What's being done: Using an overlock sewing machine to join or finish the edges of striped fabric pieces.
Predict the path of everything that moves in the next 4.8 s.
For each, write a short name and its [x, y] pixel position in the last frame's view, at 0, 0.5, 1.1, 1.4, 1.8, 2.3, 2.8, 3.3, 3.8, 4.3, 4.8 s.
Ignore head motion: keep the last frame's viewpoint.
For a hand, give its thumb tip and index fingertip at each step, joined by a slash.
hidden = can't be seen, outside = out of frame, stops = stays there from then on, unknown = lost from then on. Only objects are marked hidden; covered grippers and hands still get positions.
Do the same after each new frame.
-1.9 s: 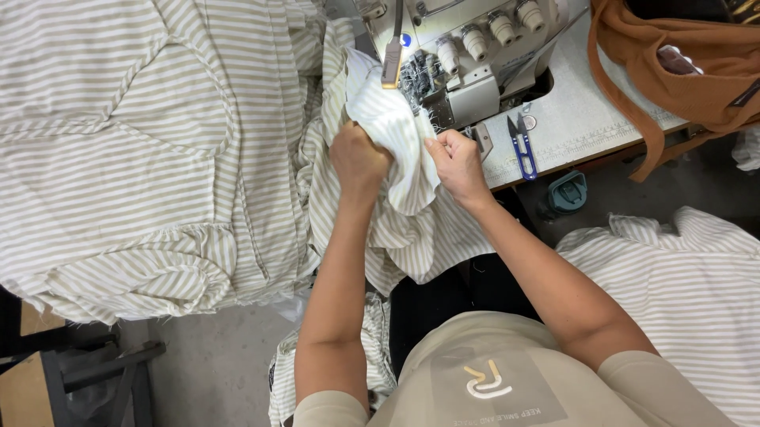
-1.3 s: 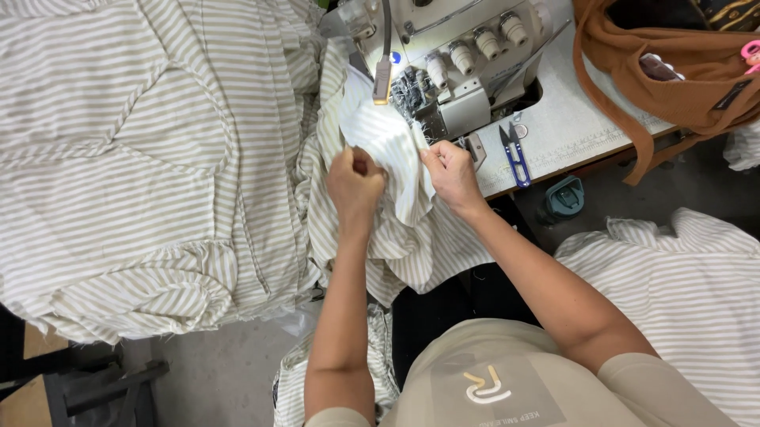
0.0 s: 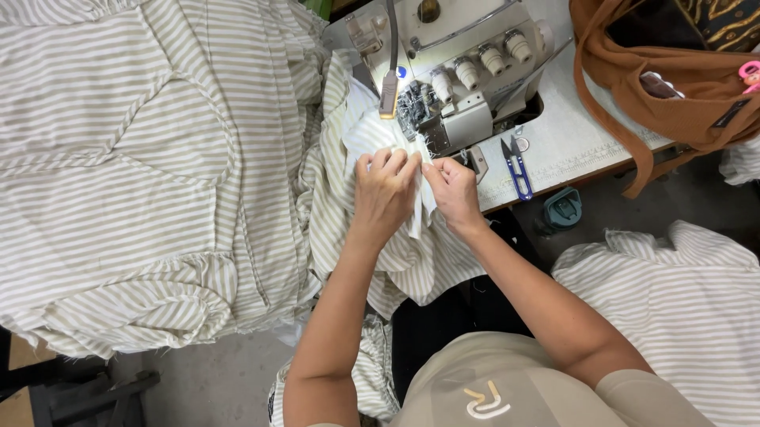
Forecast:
beige and white striped garment: [380, 202] [374, 198] [374, 190] [373, 188] [378, 190] [367, 198] [378, 208] [382, 217] [386, 230] stops
left hand: [414, 171]/[418, 161] [410, 168]/[418, 156] [403, 156]/[410, 148] [401, 151]/[408, 145] [395, 146]/[399, 138] [285, 200]/[289, 189] [419, 265]/[405, 253] [456, 312]/[461, 313] [469, 334]/[478, 329] [466, 324]/[475, 321] [468, 327]/[476, 323]
right hand: [428, 164]/[424, 167] [424, 167]/[422, 171] [425, 166]/[422, 173] [428, 163]/[426, 172] [424, 159]/[428, 173] [426, 250]/[427, 242] [460, 276]/[455, 268] [467, 291]/[468, 284] [479, 305]/[472, 298] [478, 315]/[464, 299] [482, 317]/[464, 299]

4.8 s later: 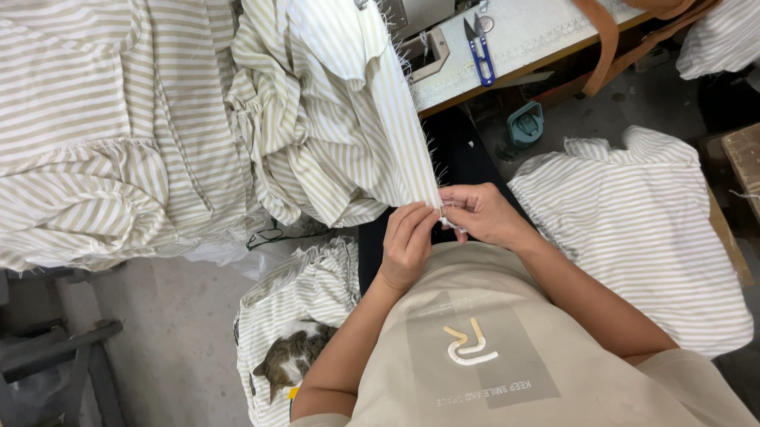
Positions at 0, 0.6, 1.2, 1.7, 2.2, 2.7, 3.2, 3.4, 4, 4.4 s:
beige and white striped garment: [337, 116] [332, 103] [316, 96] [334, 97] [332, 94] [334, 91] [331, 92] [329, 91] [311, 80] [311, 77]
left hand: [430, 216]/[438, 211] [400, 200]/[410, 199] [363, 206]/[390, 205] [428, 201]/[432, 213] [425, 201]/[431, 211] [424, 204]/[433, 210] [423, 205]/[432, 211] [417, 185]/[428, 186] [376, 68]/[379, 61] [376, 64]/[379, 61]
right hand: [445, 212]/[426, 194] [433, 211]/[412, 173] [337, 109]/[338, 84] [425, 114]/[423, 107] [407, 98]/[405, 96] [406, 97]/[407, 99] [395, 57]/[397, 50] [385, 50]/[385, 54] [399, 52]/[390, 45] [381, 34]/[389, 35]

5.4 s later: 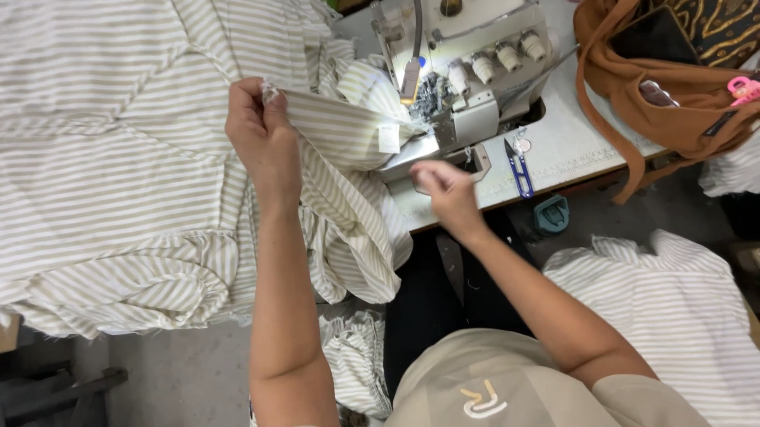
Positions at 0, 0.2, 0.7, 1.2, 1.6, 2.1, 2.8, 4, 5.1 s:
beige and white striped garment: [338, 172] [350, 179] [378, 188] [378, 187] [377, 186] [378, 187] [370, 181] [378, 179] [372, 169]
left hand: [268, 96]/[275, 95] [296, 112]/[304, 109] [452, 276]/[466, 282] [449, 275]/[459, 284] [452, 273]/[460, 280] [456, 273]/[462, 281] [425, 162]/[428, 162] [390, 158]/[396, 159] [353, 86]/[355, 91]
right hand: [422, 174]/[410, 167] [420, 142]/[412, 134] [446, 170]/[431, 172] [443, 178]/[442, 174] [440, 185]/[442, 178] [440, 181]/[444, 178] [430, 182]/[429, 179] [425, 157]/[423, 160] [439, 141]/[433, 133]

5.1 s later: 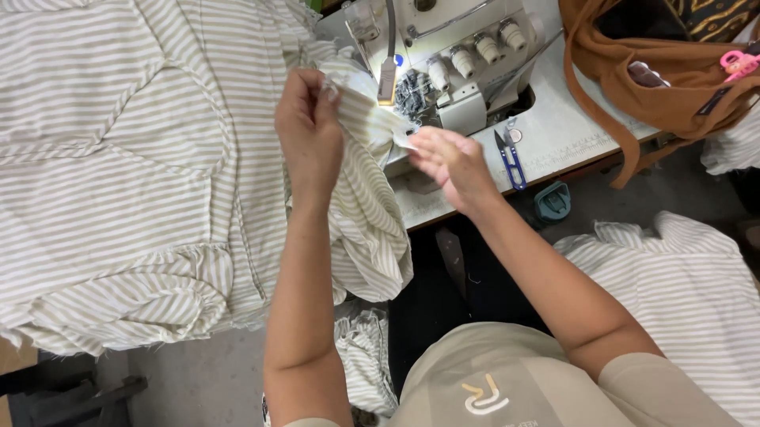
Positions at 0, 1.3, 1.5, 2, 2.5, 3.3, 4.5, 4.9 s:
beige and white striped garment: [356, 172] [351, 172] [351, 172] [361, 171] [360, 173] [354, 177] [339, 179] [332, 178]
blue thread snips: [509, 159] [509, 159] [509, 159] [509, 159] [509, 159] [509, 159] [513, 169] [406, 136]
left hand: [328, 92]/[329, 97] [403, 166]/[401, 164] [402, 164]/[402, 162] [438, 219]/[445, 221] [433, 212]/[443, 215] [412, 154]/[421, 164] [390, 126]/[387, 114] [361, 120]/[366, 127]
right hand: [423, 139]/[418, 130] [416, 175]/[406, 178] [414, 169]/[406, 173] [413, 168]/[411, 173] [413, 174]/[409, 172] [433, 150]/[412, 175] [525, 180]/[528, 181] [414, 158]/[420, 141]

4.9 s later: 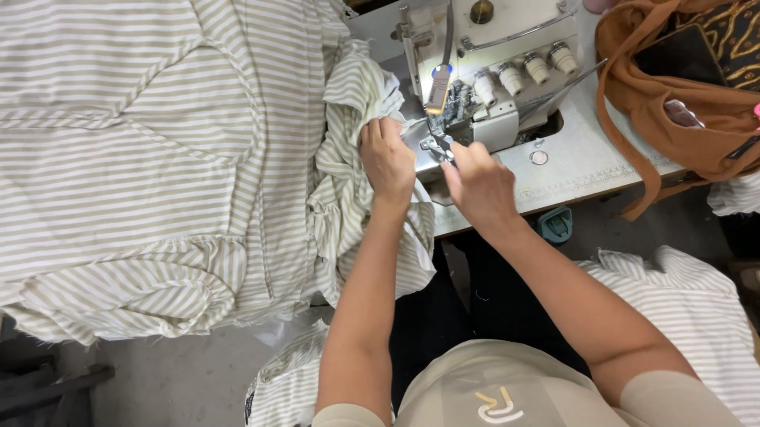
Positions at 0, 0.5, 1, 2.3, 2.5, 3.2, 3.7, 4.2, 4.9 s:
beige and white striped garment: [356, 178] [381, 187] [375, 213] [466, 261] [479, 248] [463, 241] [463, 244] [457, 242] [451, 241]
blue thread snips: [443, 144] [483, 154] [542, 172] stops
left hand: [393, 123]/[396, 131] [343, 161]/[346, 155] [350, 246]/[347, 233] [372, 144]/[373, 146] [407, 148]/[402, 148] [421, 161]/[412, 164] [420, 167]/[405, 171] [388, 170]/[389, 164] [395, 159]/[403, 161]
right hand: [444, 167]/[452, 150] [481, 174]/[491, 165] [447, 198]/[440, 200] [640, 281]/[629, 290] [667, 253]/[658, 256] [628, 240]/[620, 242] [624, 239]/[615, 240] [631, 242]/[622, 244] [631, 241]/[623, 244]

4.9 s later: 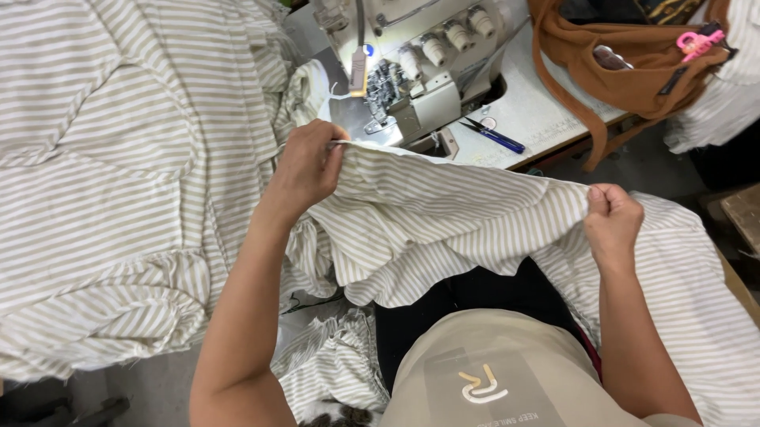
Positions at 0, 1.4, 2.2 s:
left hand: [340, 146]/[349, 147] [328, 169]/[331, 165] [317, 161]/[320, 158]

